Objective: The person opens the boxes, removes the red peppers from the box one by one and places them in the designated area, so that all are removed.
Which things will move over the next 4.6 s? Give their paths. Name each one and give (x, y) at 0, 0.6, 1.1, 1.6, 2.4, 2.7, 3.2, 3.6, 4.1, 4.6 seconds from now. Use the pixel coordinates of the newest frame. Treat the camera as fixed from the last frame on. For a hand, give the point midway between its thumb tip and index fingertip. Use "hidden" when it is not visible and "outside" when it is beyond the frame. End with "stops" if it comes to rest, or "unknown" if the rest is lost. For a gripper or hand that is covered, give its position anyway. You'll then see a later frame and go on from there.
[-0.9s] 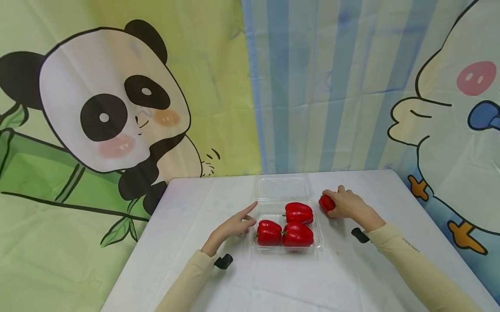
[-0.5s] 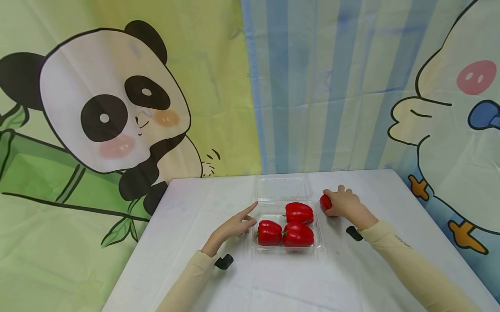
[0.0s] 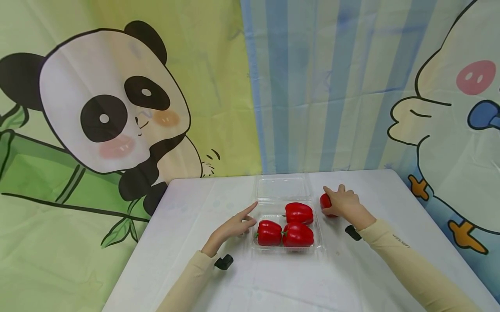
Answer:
right hand: (324, 202) (324, 201) (323, 200) (323, 200) (318, 198) (314, 197) (307, 199) (301, 203) (294, 207) (287, 216)

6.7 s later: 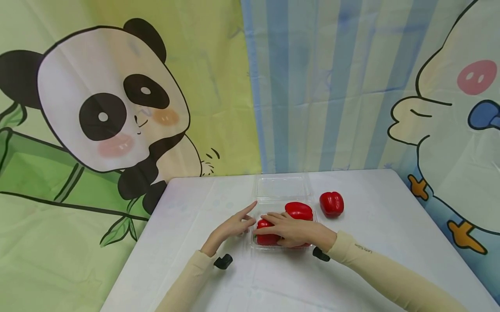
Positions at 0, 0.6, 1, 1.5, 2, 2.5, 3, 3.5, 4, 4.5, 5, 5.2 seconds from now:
red bell pepper: (269, 232) (269, 232) (269, 232) (269, 231) (268, 230) (269, 227) (270, 224) (270, 221) (273, 218) (275, 214) (279, 211) (282, 210)
right hand: (265, 241) (265, 242) (265, 241) (265, 240) (264, 239) (266, 236) (267, 233) (266, 229) (269, 226) (271, 223) (276, 219) (278, 218)

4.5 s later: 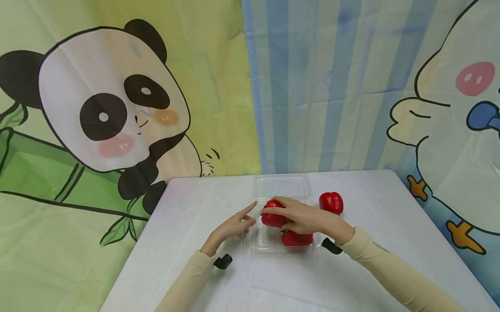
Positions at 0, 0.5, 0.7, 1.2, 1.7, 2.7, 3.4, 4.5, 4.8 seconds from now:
red bell pepper: (275, 214) (279, 211) (281, 210) (286, 208) (292, 207) (302, 207) (309, 207) (324, 206) (329, 205)
right hand: (271, 222) (275, 219) (277, 218) (282, 217) (290, 217) (300, 215) (307, 213) (321, 214) (327, 213)

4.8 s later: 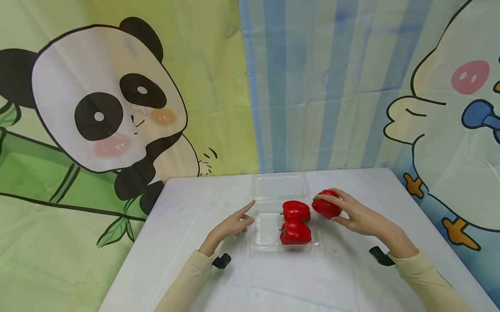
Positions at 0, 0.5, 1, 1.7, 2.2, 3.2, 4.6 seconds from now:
red bell pepper: (327, 204) (335, 202) (342, 200) (348, 199) (352, 199) stops
right hand: (325, 211) (331, 209) (338, 206) (343, 205) (347, 205) (352, 205) (349, 202)

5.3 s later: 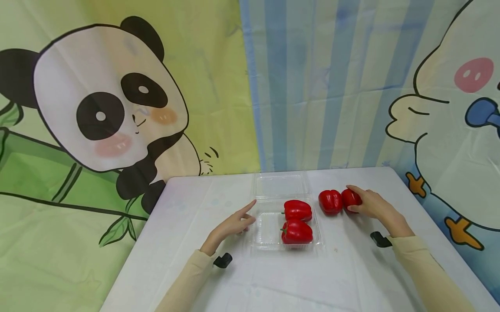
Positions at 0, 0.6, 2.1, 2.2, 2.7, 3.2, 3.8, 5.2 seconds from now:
right hand: (348, 200) (347, 199) (348, 199) (348, 198) (346, 198) (344, 198) (338, 198) (318, 202)

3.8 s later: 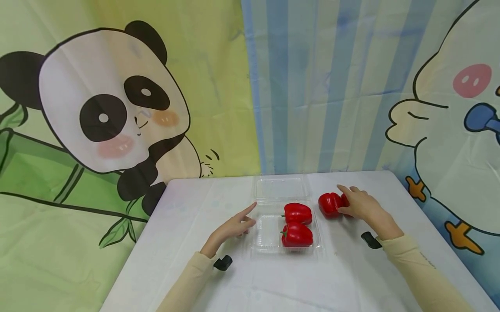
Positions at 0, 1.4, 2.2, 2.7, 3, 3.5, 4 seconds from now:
right hand: (338, 201) (318, 205) (304, 212) (296, 217) (293, 222) stops

